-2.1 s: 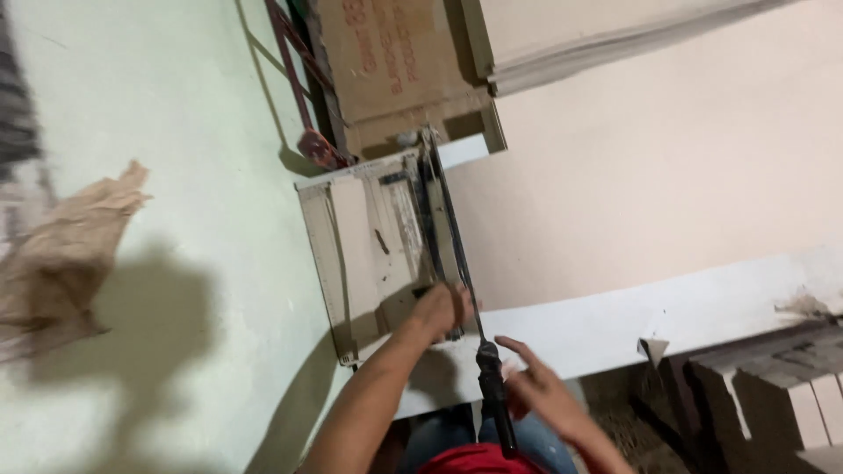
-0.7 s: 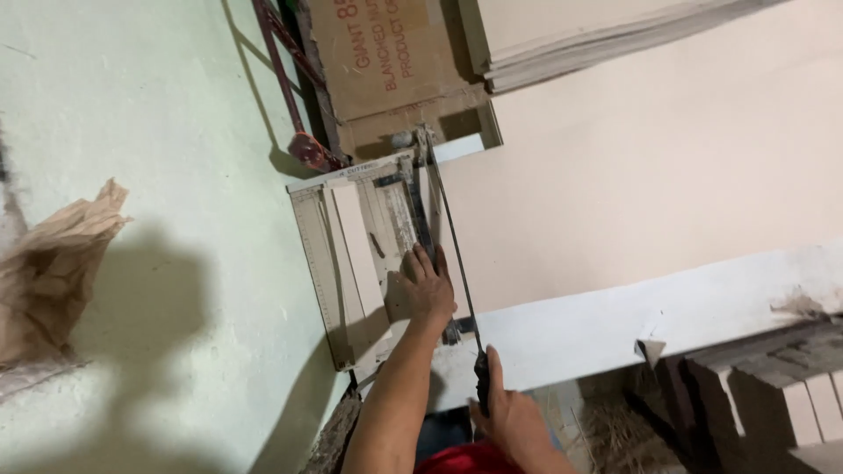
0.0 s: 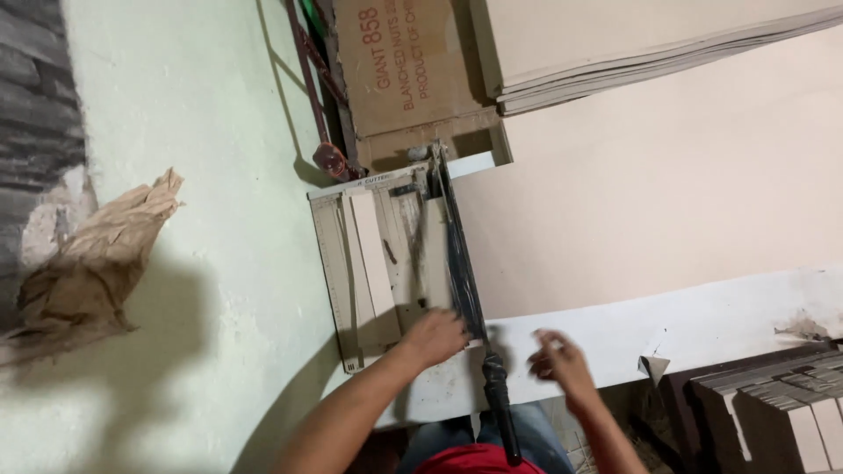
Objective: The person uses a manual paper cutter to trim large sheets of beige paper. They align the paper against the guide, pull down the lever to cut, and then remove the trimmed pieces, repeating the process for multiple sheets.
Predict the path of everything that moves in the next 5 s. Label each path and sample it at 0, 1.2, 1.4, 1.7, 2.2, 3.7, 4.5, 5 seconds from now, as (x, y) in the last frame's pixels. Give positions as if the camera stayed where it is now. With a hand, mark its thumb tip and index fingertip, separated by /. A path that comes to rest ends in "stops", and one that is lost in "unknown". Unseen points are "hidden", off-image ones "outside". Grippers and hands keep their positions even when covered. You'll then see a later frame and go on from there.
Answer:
large beige paper sheet: (659, 221) (648, 220) (645, 221) (652, 218) (638, 227) (640, 223) (658, 225) (643, 238)
beige paper strip: hidden hidden hidden (456, 244) (404, 269) hidden hidden hidden
left hand: (454, 346)/(453, 338) (462, 313)/(447, 250) (463, 314)/(449, 253) (465, 313)/(454, 252) (439, 341)/(435, 346) (458, 315)/(447, 255) (420, 342)/(421, 339) (433, 310)/(437, 276)
right hand: (540, 334)/(533, 335) (499, 372)/(506, 333) (486, 397)/(497, 349) (485, 395)/(498, 349) (477, 328)/(474, 308) (471, 399)/(492, 347) (566, 311)/(577, 320) (555, 319)/(555, 329)

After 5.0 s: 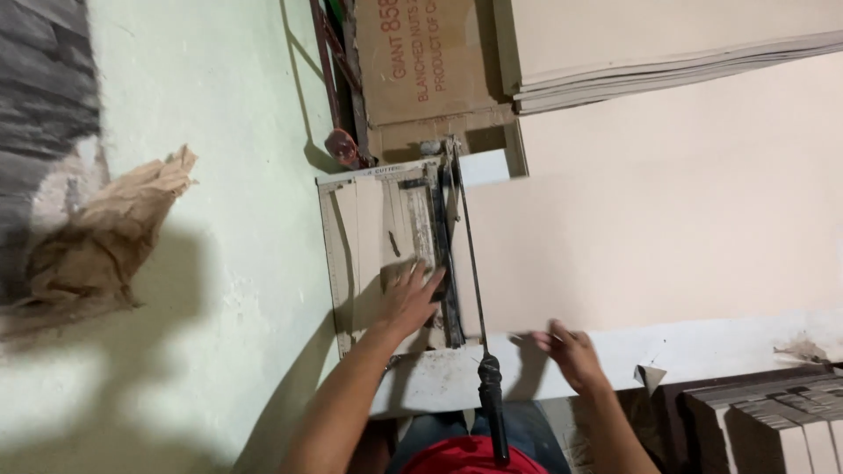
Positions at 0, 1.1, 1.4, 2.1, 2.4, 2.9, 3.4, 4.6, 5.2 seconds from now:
large beige paper sheet: (652, 248) (649, 238) (649, 238) (631, 245) (630, 238) (634, 227) (651, 236) (646, 261) (616, 236)
beige paper strip: hidden (458, 243) (440, 259) hidden hidden hidden hidden hidden hidden
left hand: (437, 304)/(443, 271) (465, 311)/(464, 263) (452, 331)/(455, 333) (454, 306)/(453, 259) (464, 309)/(453, 256) (463, 311)/(456, 252) (456, 312)/(482, 275) (437, 324)/(446, 316) (464, 309)/(453, 248)
right hand: (556, 321)/(556, 332) (476, 396)/(502, 348) (542, 342)/(530, 344) (551, 315)/(549, 324) (522, 332)/(525, 340) (481, 389)/(498, 348) (482, 391)/(504, 349) (595, 341)/(594, 366) (550, 320)/(545, 338)

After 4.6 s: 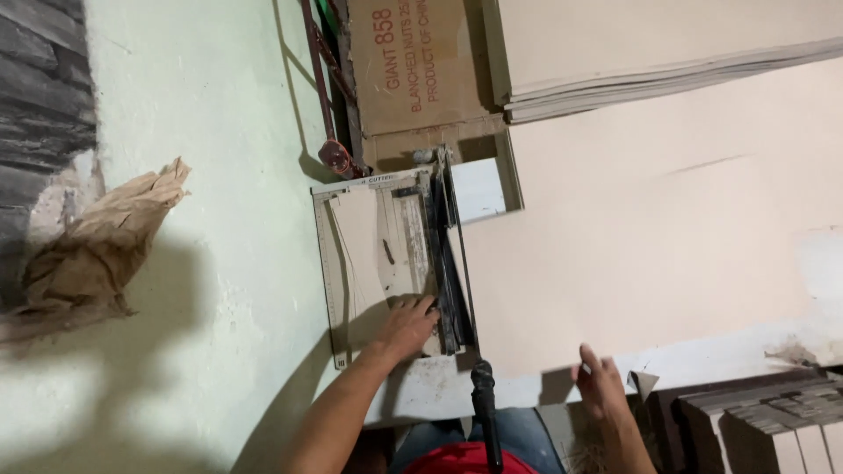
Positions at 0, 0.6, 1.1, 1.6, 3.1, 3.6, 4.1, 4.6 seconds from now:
paper cutter blade lever with black handle: (476, 338) (476, 338) (474, 320) (473, 340) (474, 337) stops
large beige paper sheet: (630, 267) (599, 242) (608, 236) (603, 240) (603, 240) (603, 247) (583, 246) (579, 239)
beige paper strip: hidden hidden (452, 252) (436, 271) hidden hidden hidden hidden
beige paper strip: hidden hidden hidden hidden (452, 253) (384, 263) hidden hidden
left hand: (427, 330)/(436, 322) (454, 316)/(443, 256) (449, 311)/(445, 258) (450, 337)/(449, 341) (458, 316)/(457, 265) (406, 341)/(404, 339) (408, 311)/(418, 289) (458, 322)/(443, 258)
right hand: (583, 346)/(583, 372) (538, 326)/(534, 344) (474, 390)/(486, 352) (540, 333)/(546, 335) (471, 401)/(493, 354) (575, 312)/(575, 321) (543, 319)/(543, 330) (472, 384)/(494, 347)

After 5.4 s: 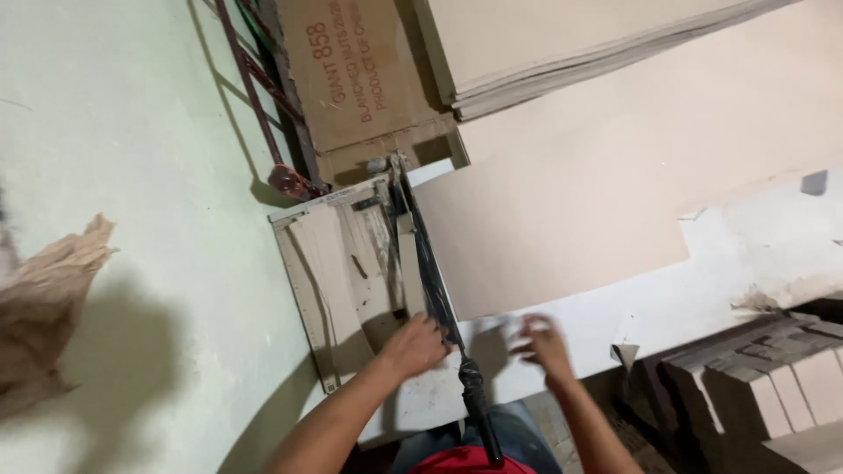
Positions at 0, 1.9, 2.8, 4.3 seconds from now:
large beige paper sheet: (551, 220) (551, 220) (640, 302) (627, 231)
left hand: (440, 343)/(436, 350) (434, 336)/(435, 341) (350, 326)/(325, 292) (430, 461)/(403, 439)
right hand: (522, 323)/(527, 322) (504, 354)/(497, 345) (693, 381)/(704, 364) (616, 297)/(622, 304)

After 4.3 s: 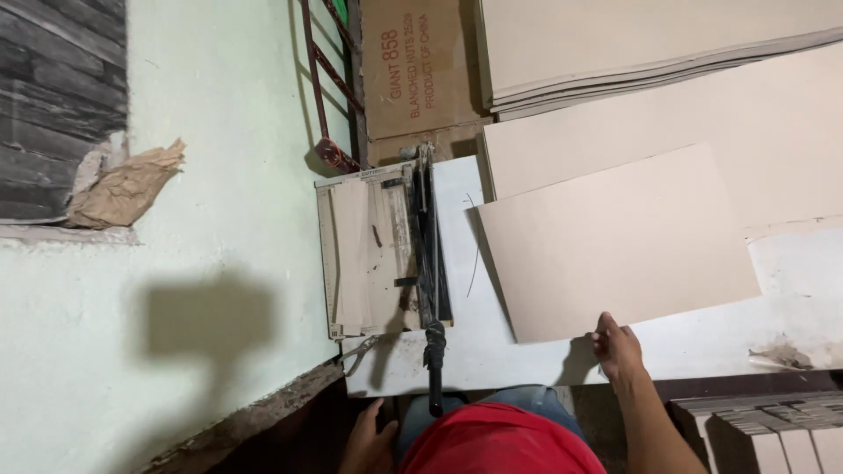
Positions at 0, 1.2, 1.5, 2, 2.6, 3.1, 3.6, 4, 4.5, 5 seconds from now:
large beige paper sheet: (619, 246) (506, 226) (511, 216) (507, 213) (513, 222) (527, 227) (490, 230) (494, 225) (497, 224) (516, 240)
beige paper strip: hidden hidden hidden (428, 235) (421, 269) (352, 242) hidden hidden hidden hidden
beige paper strip: hidden hidden hidden hidden hidden hidden hidden hidden (429, 241) (364, 250)
left hand: (396, 419)/(381, 398) (428, 297)/(418, 258) (430, 293)/(421, 250) (426, 290)/(423, 244) (430, 337)/(430, 341) (363, 308)/(375, 303) (425, 293)/(416, 254) (425, 301)/(420, 249) (422, 307)/(441, 287) (356, 304)/(359, 300)
right hand: (604, 312)/(615, 323) (506, 294)/(510, 305) (477, 308)/(482, 323) (453, 369)/(458, 331) (450, 314)/(455, 293) (519, 292)/(525, 304) (487, 301)/(486, 314) (412, 380)/(445, 331) (419, 355)/(451, 324) (521, 301)/(527, 317)

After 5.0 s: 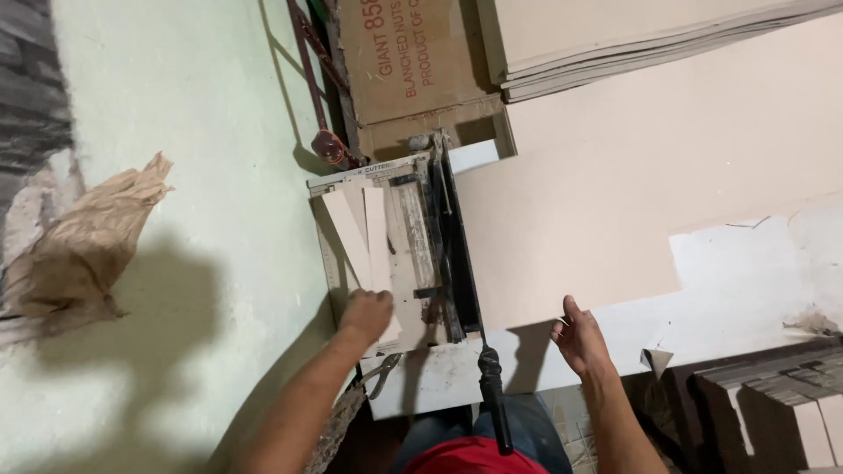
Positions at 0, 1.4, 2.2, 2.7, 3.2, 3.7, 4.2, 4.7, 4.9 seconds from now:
large beige paper sheet: (566, 233) (545, 235) (551, 233) (561, 229) (558, 230) (539, 240) (534, 228) (541, 221) (541, 227)
beige paper strip: hidden hidden hidden (459, 245) (421, 250) hidden hidden hidden hidden
left hand: (377, 316)/(378, 310) (381, 252)/(337, 232) (464, 306)/(450, 247) (465, 305)/(451, 246) (435, 333)/(435, 336) (441, 304)/(444, 269) (460, 310)/(447, 248) (463, 306)/(451, 249) (463, 308)/(454, 250)
right hand: (568, 297)/(574, 312) (536, 301)/(532, 314) (476, 391)/(496, 344) (493, 381)/(496, 338) (545, 316)/(551, 321) (538, 310)/(538, 321) (477, 369)/(501, 329) (481, 384)/(499, 343) (482, 382)/(498, 341)

